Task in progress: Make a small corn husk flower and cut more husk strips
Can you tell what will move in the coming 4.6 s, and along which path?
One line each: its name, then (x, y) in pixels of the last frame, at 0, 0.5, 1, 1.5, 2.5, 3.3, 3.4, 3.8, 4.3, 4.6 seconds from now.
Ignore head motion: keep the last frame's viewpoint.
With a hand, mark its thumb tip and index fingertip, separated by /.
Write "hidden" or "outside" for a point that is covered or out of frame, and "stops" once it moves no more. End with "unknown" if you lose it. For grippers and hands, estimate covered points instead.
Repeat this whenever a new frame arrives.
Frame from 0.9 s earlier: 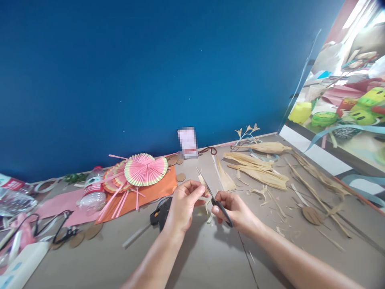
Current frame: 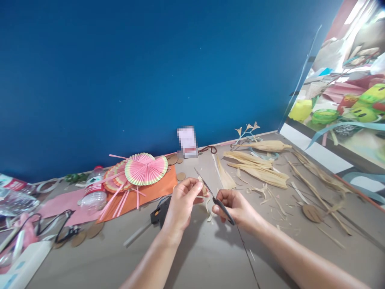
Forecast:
small corn husk strip: (201, 181) (201, 182) (199, 183) (198, 182) (198, 183) (196, 185) (196, 185) (196, 187) (191, 182) (188, 182)
left hand: (202, 182)/(201, 190) (201, 183)/(200, 189) (201, 183)/(199, 189) (199, 184)/(198, 187) (199, 185)/(198, 189) (196, 186)/(195, 190) (196, 187)/(195, 190) (197, 187)/(195, 191) (196, 182)/(193, 184) (194, 181)/(192, 181)
right hand: (210, 209)/(220, 209) (211, 210)/(220, 210) (211, 211)/(221, 211) (213, 213)/(223, 211) (214, 215)/(223, 212) (216, 216)/(225, 213) (216, 216)/(225, 214) (216, 217)/(226, 212) (216, 212)/(225, 208) (216, 212)/(225, 209)

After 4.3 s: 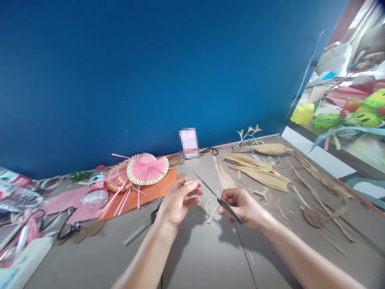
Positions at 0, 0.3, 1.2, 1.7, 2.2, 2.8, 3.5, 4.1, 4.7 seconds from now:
left hand: (197, 183)/(193, 185) (195, 182)/(192, 182) (198, 184)/(194, 187) (196, 182)/(193, 185) (199, 185)/(195, 188) (196, 183)/(194, 190) (195, 185)/(196, 193) (197, 184)/(196, 189) (197, 186)/(197, 189)

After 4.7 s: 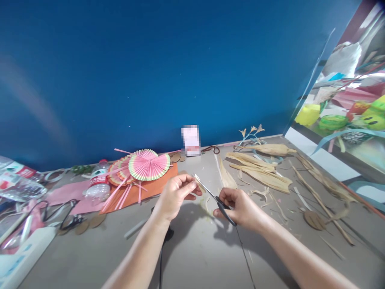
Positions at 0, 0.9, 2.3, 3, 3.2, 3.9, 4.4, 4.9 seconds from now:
black-handled scissors: (218, 201) (219, 201) (275, 223) (272, 218) stops
small corn husk strip: (197, 179) (196, 179) (207, 190) (211, 196) (205, 194) (207, 202) (213, 204) (207, 187)
left hand: (199, 183)/(198, 186) (199, 183)/(197, 188) (206, 190)/(202, 190) (210, 192)/(209, 199) (206, 189)/(204, 197) (201, 198)/(199, 206) (199, 199)/(197, 213) (197, 190)/(198, 198)
right hand: (215, 213)/(224, 209) (214, 213)/(229, 209) (264, 202)/(260, 196) (211, 197)/(217, 198) (205, 193)/(210, 198) (213, 202)/(220, 205) (225, 203)/(234, 206) (213, 191)/(209, 184)

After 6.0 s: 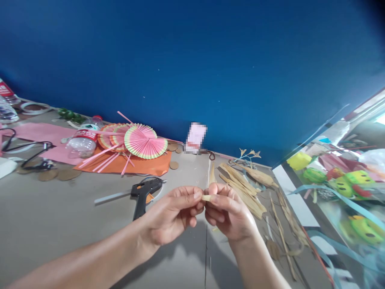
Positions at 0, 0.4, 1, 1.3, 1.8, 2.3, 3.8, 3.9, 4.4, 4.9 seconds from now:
black-handled scissors: (254, 233) (254, 233) (254, 233) (254, 233) (254, 233) (254, 233) (254, 233) (254, 233) (249, 236) (244, 247)
small corn husk strip: (207, 197) (200, 179) (207, 182) (210, 191) (208, 189) (206, 196) hidden hidden hidden hidden
left hand: (202, 193)/(198, 204) (192, 182)/(191, 191) (196, 187)/(196, 186) (196, 179)/(200, 188) (206, 196)/(204, 184) (201, 184)/(198, 171) (201, 192)/(200, 184) (204, 194)/(202, 194) (201, 187)/(196, 190) (198, 184)/(194, 186)
right hand: (212, 198)/(215, 201) (238, 178)/(237, 187) (219, 176)/(222, 187) (216, 183)/(221, 190) (211, 184)/(212, 188) (209, 197)/(203, 197) (205, 192)/(204, 196) (206, 193)/(205, 198) (259, 232)/(251, 224) (266, 260)/(255, 253)

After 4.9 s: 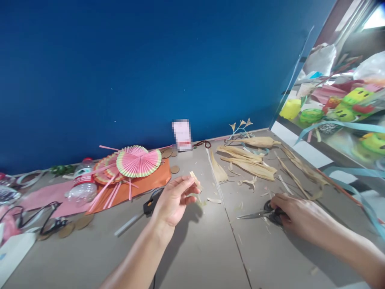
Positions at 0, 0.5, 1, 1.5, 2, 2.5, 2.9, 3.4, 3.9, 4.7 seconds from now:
black-handled scissors: (266, 213) (233, 198) (201, 194) (204, 198) (207, 195) (206, 195) (205, 194) (203, 195) (201, 196) (209, 196)
small corn husk strip: (195, 179) (188, 175) (180, 169) (186, 174) (189, 177) (189, 177) (188, 176) (183, 174) (185, 175) (188, 174)
left hand: (195, 178)/(194, 181) (183, 174)/(183, 174) (177, 175)/(177, 173) (183, 179)/(184, 176) (186, 182)/(189, 179) (186, 183)/(190, 180) (184, 182)/(187, 178) (182, 176)/(181, 175) (183, 177)/(182, 175) (189, 176)/(187, 178)
right hand: (291, 215)/(278, 214) (233, 199)/(229, 200) (195, 208)/(199, 205) (197, 211)/(199, 207) (198, 209)/(201, 205) (200, 207)/(205, 205) (197, 209)/(206, 207) (197, 212)/(207, 206) (201, 210)/(208, 205) (209, 210)/(220, 204)

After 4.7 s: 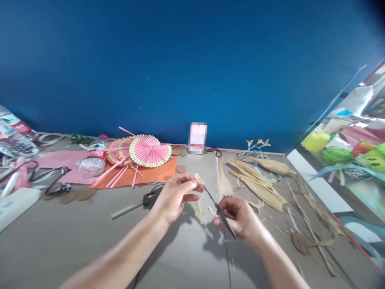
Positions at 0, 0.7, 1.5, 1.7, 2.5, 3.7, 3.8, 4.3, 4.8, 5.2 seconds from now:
black-handled scissors: (220, 210) (221, 210) (221, 206) (229, 198) (234, 195) (216, 206) stops
small corn husk strip: (199, 179) (198, 180) (199, 182) (201, 187) (212, 201) (195, 179) stops
left hand: (200, 182)/(196, 183) (201, 182)/(197, 185) (200, 183)/(198, 186) (203, 191)/(201, 194) (214, 202)/(209, 205) (198, 182)/(194, 185) stops
right hand: (211, 223)/(223, 219) (212, 221)/(226, 219) (215, 217)/(224, 217) (218, 208)/(223, 203) (220, 202)/(225, 198) (213, 221)/(221, 214) (213, 221)/(222, 215) (213, 220)/(225, 218) (213, 219)/(227, 218) (213, 219)/(223, 215)

